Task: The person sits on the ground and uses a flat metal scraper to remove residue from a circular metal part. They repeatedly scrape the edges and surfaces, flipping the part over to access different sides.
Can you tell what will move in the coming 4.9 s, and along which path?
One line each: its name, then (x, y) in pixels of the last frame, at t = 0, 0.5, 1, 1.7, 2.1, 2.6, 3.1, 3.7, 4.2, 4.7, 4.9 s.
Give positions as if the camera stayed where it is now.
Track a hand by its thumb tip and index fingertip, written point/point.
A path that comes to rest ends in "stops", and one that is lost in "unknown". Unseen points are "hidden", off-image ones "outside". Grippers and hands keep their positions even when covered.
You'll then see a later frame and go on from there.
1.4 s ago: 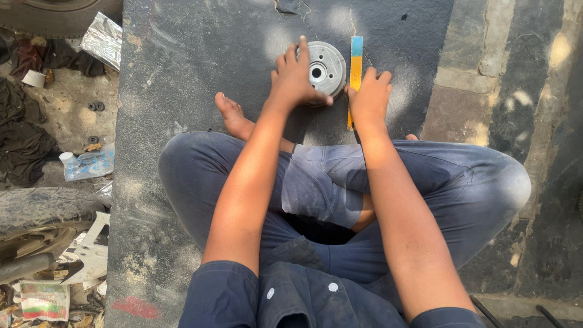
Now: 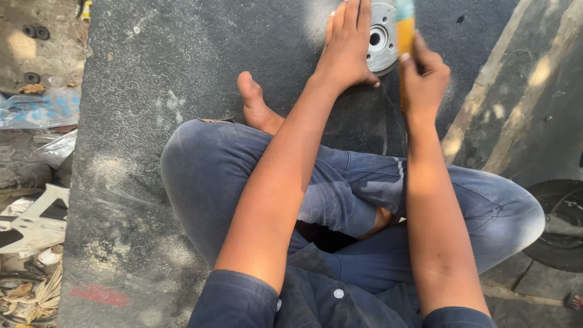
round silver metal clutch hub: (376, 36) (377, 26) (380, 27) (384, 26) (375, 32) (372, 24) (371, 30) (371, 28) (369, 23) (380, 32) (383, 26)
yellow and blue flat scraper blade: (405, 47) (409, 69) (397, 62) (388, 45) (381, 63) (385, 40) (431, 43) (426, 32) (420, 40) (405, 36) (415, 17)
left hand: (375, 84)/outside (377, 66)/outside (371, 68)/(365, 9) (369, 56)/(361, 20) (362, 43)/outside (363, 55)/outside (372, 32)/outside (380, 35)/outside (385, 66)/outside (371, 81)/outside (374, 74)/outside
right hand: (404, 58)/(417, 36) (409, 70)/(424, 38) (398, 57)/(407, 28) (389, 45)/(396, 19) (382, 47)/(386, 20) (395, 40)/(400, 13) (434, 43)/(440, 26) (430, 33)/(432, 22) (414, 37)/(420, 21) (396, 40)/(423, 17) (403, 50)/(426, 23)

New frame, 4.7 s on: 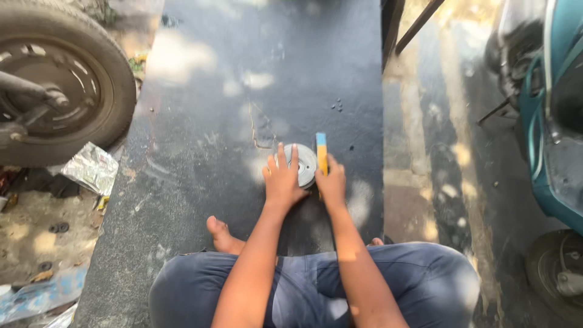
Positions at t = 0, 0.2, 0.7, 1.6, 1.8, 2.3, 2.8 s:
round silver metal clutch hub: (297, 166) (301, 161) (291, 153) (297, 137) (300, 135) (290, 130) (283, 138)
yellow and blue flat scraper blade: (322, 160) (321, 150) (322, 161) (350, 133) (384, 131) (307, 135) (337, 152)
left hand: (306, 194)/(294, 144) (310, 189)/(297, 146) (302, 152)/(281, 147) (256, 137)/(295, 125) (251, 134)/(294, 123) (239, 133)/(286, 113) (250, 139)/(285, 126)
right hand: (318, 164)/(329, 147) (324, 169)/(330, 151) (329, 164)/(328, 157) (337, 157)/(343, 131) (347, 146)/(355, 125) (310, 164)/(308, 162) (329, 182)/(324, 179)

